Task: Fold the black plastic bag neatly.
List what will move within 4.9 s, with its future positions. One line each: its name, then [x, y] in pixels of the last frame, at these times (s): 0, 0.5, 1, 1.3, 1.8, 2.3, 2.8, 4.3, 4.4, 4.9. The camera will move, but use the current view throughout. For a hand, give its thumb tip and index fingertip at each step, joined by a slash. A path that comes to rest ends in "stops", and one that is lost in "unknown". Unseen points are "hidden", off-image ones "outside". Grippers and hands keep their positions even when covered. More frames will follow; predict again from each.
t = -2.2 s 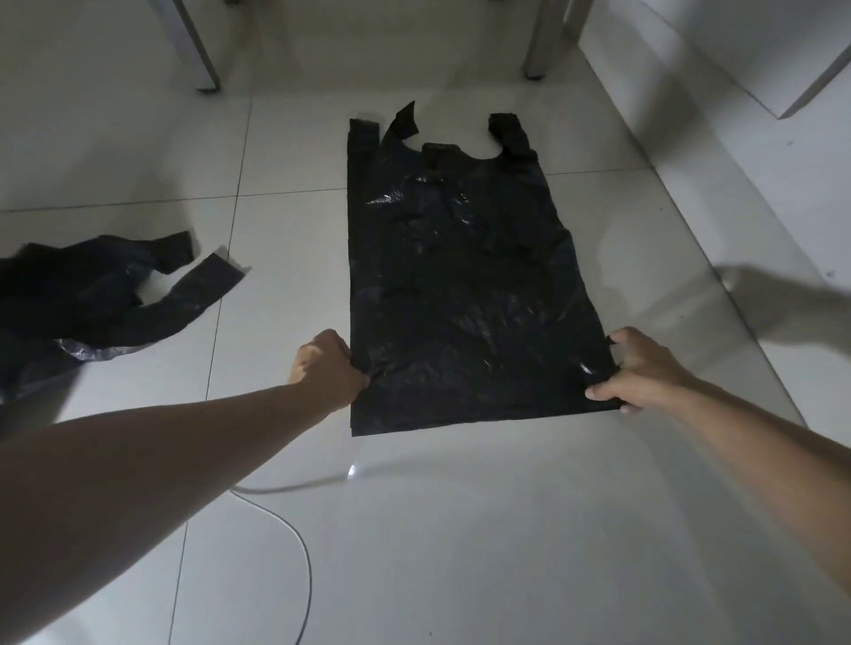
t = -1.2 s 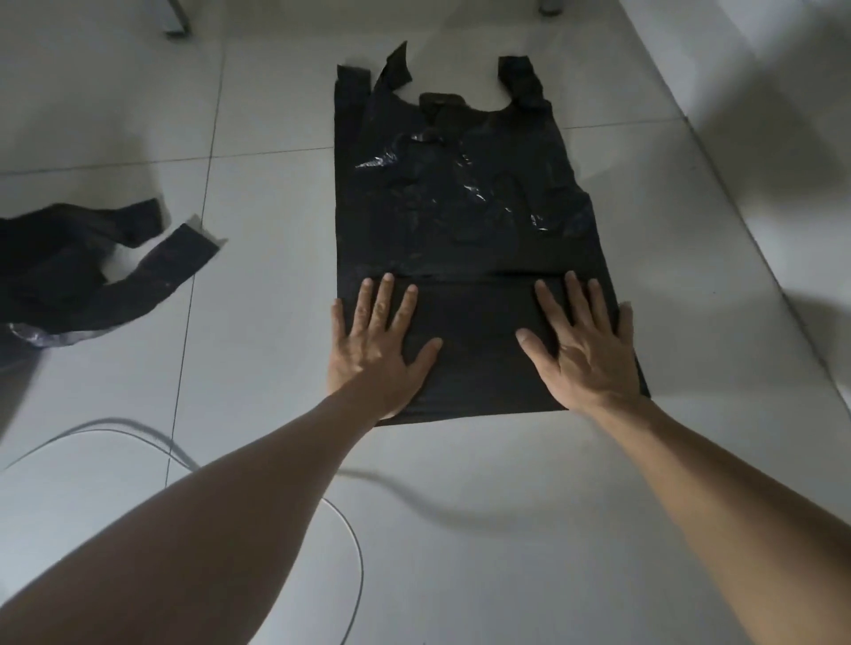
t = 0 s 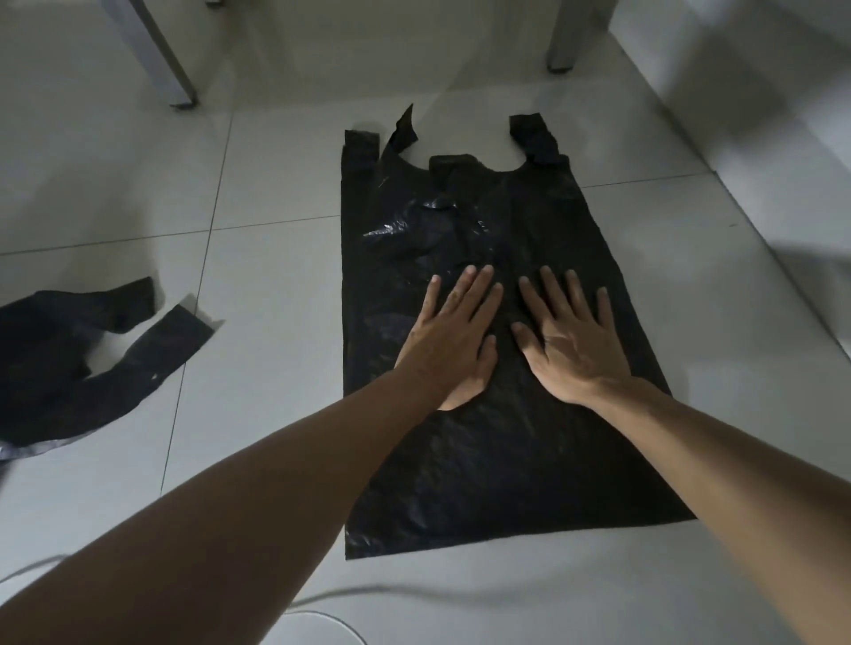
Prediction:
left hand: [491, 335]/[491, 281] [441, 255]/[421, 204] [407, 221]/[361, 195] [429, 248]/[401, 210] [430, 246]/[401, 207] [397, 185]/[415, 133] [354, 138]/[345, 68] [444, 209]/[386, 175] [444, 210]/[386, 174] [413, 180]/[369, 175]
right hand: [516, 322]/[526, 278] [517, 321]/[527, 274] [516, 321]/[526, 273] [501, 312]/[513, 263] [485, 219]/[499, 184] [490, 220]/[506, 184] [491, 221]/[506, 183] [527, 153]/[527, 124] [531, 146]/[544, 105] [527, 205]/[546, 176]

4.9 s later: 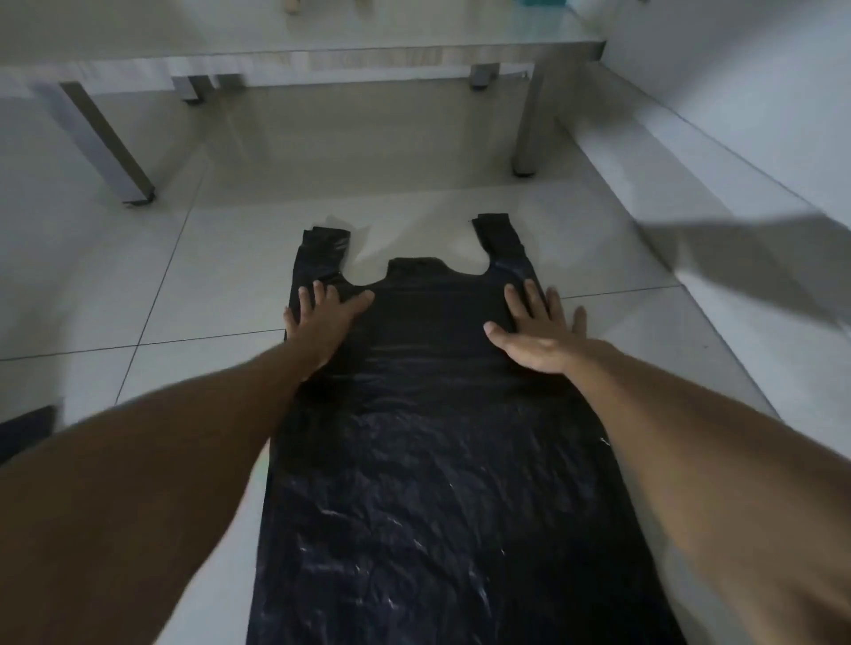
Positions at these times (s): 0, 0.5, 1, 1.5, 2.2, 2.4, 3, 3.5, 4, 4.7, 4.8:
black plastic bag: [71, 461] [71, 461] [71, 461] [71, 461] outside outside [6, 448] [315, 407] [323, 448] [416, 486] [421, 484]
left hand: [366, 294]/[323, 284] [442, 543]/[409, 455] [404, 644]/[362, 519] outside outside outside outside outside outside/[163, 504] [270, 581]/[247, 548] [300, 583]/[272, 555]
right hand: [489, 321]/[510, 287] [500, 481]/[508, 413] [514, 601]/[522, 494] outside/[45, 480] outside outside [106, 444]/[123, 410] [351, 372]/[403, 299] [311, 552]/[384, 494] [533, 514]/[566, 491] [553, 541]/[574, 514]

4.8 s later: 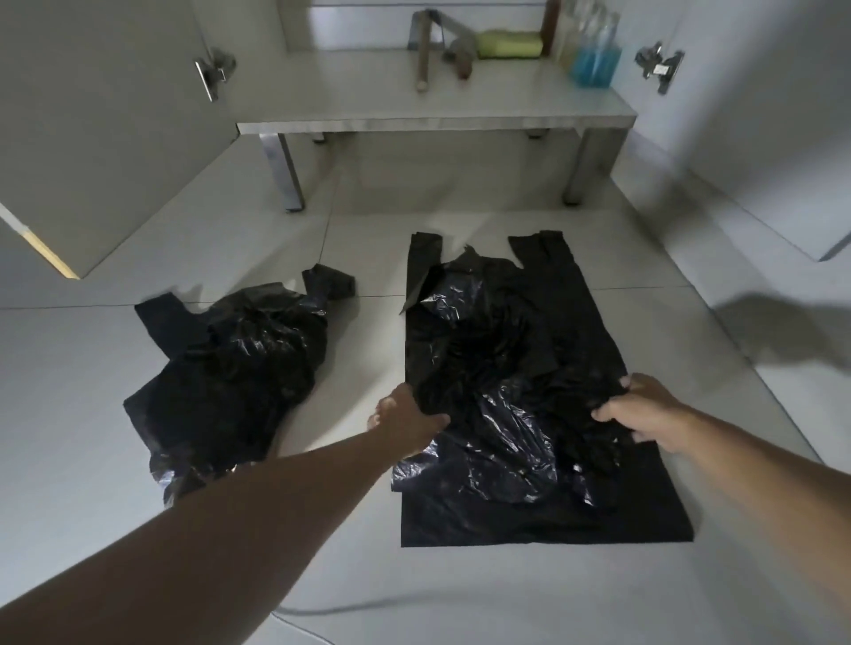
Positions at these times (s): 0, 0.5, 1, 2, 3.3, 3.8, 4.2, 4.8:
black plastic bag: [503, 392] [524, 330] [526, 397] [530, 388] [524, 391] stops
left hand: [443, 418]/[422, 409] [419, 361]/[403, 368] [440, 397]/[419, 401] [504, 464]/[514, 390] unknown
right hand: [592, 418]/[606, 404] [633, 334]/[649, 328] [636, 463]/[660, 465] [553, 454]/[563, 409] [540, 463]/[557, 414] [538, 464]/[556, 416] [538, 462]/[557, 415] [598, 459]/[620, 418]

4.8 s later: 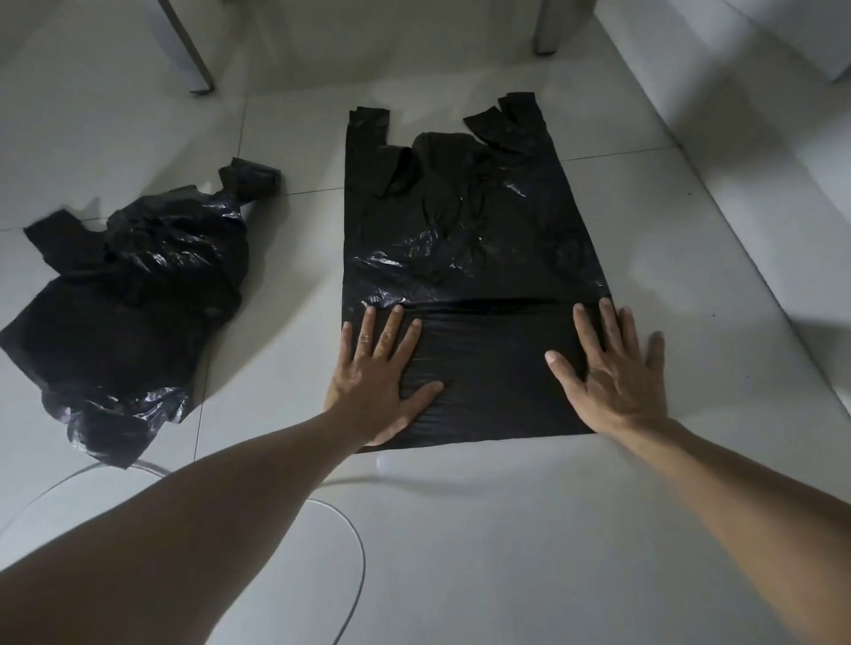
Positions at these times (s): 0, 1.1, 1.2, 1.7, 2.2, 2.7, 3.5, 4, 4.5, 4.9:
black plastic bag: [475, 279] [477, 295] [477, 299] [473, 300] [468, 297] [469, 282] stops
left hand: [437, 381]/[415, 318] [422, 230]/[412, 198] [402, 224]/[381, 190] [397, 199]/[360, 174] [406, 157]/[383, 135] [467, 252]/[445, 205] [442, 287]/[421, 243] [441, 284]/[416, 245] [454, 375]/[431, 325] [428, 334]/[407, 291]
right hand: [554, 350]/[582, 305] [495, 300]/[513, 260] [493, 300]/[516, 260] [498, 297]/[518, 264] [502, 300]/[519, 284] [492, 300]/[513, 262] [535, 259]/[551, 226] [536, 269]/[559, 236] [531, 362]/[548, 318] [548, 325]/[568, 281]

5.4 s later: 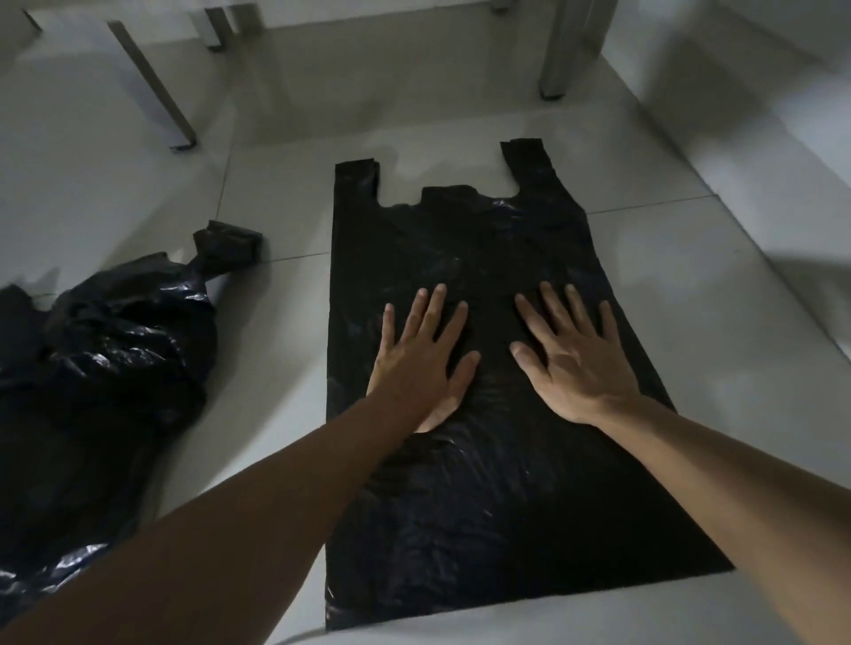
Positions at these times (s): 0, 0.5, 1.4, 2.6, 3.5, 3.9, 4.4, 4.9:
black plastic bag: [96, 406] [96, 406] [96, 406] [96, 406] [161, 390] [126, 378] [274, 249] [477, 182]
left hand: [476, 351]/[463, 298] [400, 290]/[371, 249] [402, 288]/[372, 248] [395, 275]/[367, 229] [1, 410]/outside outside outside [233, 212]/outside
right hand: [516, 341]/[521, 295] [503, 332]/[512, 286] [482, 249]/[501, 213] [485, 249]/[507, 210] [163, 368]/[212, 331] [98, 355]/[119, 340] [247, 78]/[274, 126] [662, 47]/outside

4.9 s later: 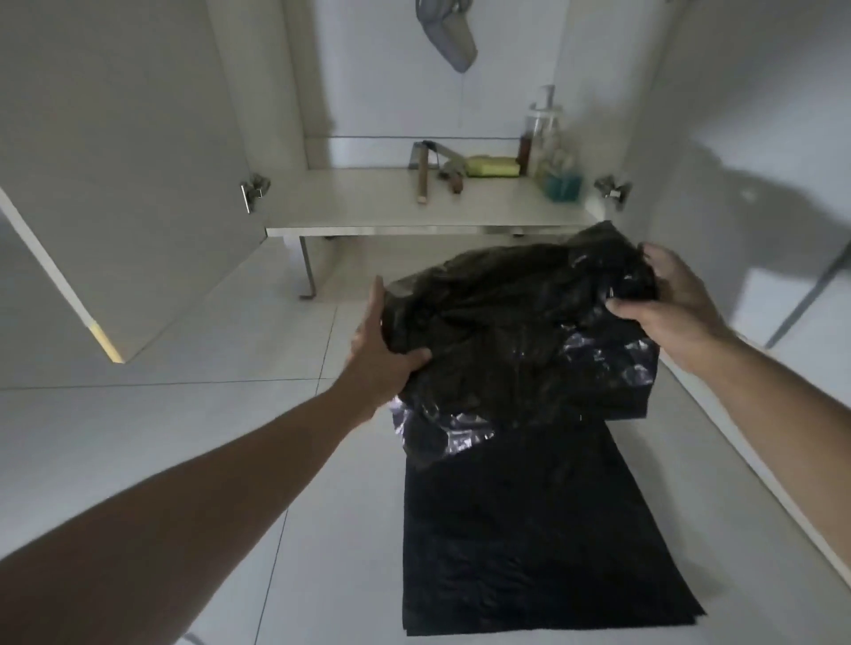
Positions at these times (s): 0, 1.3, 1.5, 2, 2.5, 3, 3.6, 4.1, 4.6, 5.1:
black plastic bag: [519, 346] [530, 472] [527, 476] [523, 467] [525, 463] stops
left hand: [431, 351]/[383, 273] [436, 520]/[400, 486] [446, 536]/[406, 509] [419, 559]/[391, 506] [511, 571]/[509, 525] [505, 584]/[469, 494] [508, 517]/[473, 461] [491, 494]/[456, 440] [517, 548]/[500, 490] [501, 550]/[473, 484]
right hand: [601, 309]/[629, 255] [677, 543]/[673, 547] [655, 564]/[663, 559] [668, 576]/[669, 545] [558, 547]/[556, 505] [579, 536]/[595, 485] [586, 504]/[604, 461] [571, 474]/[585, 436] [551, 528]/[552, 481] [575, 517]/[582, 473]

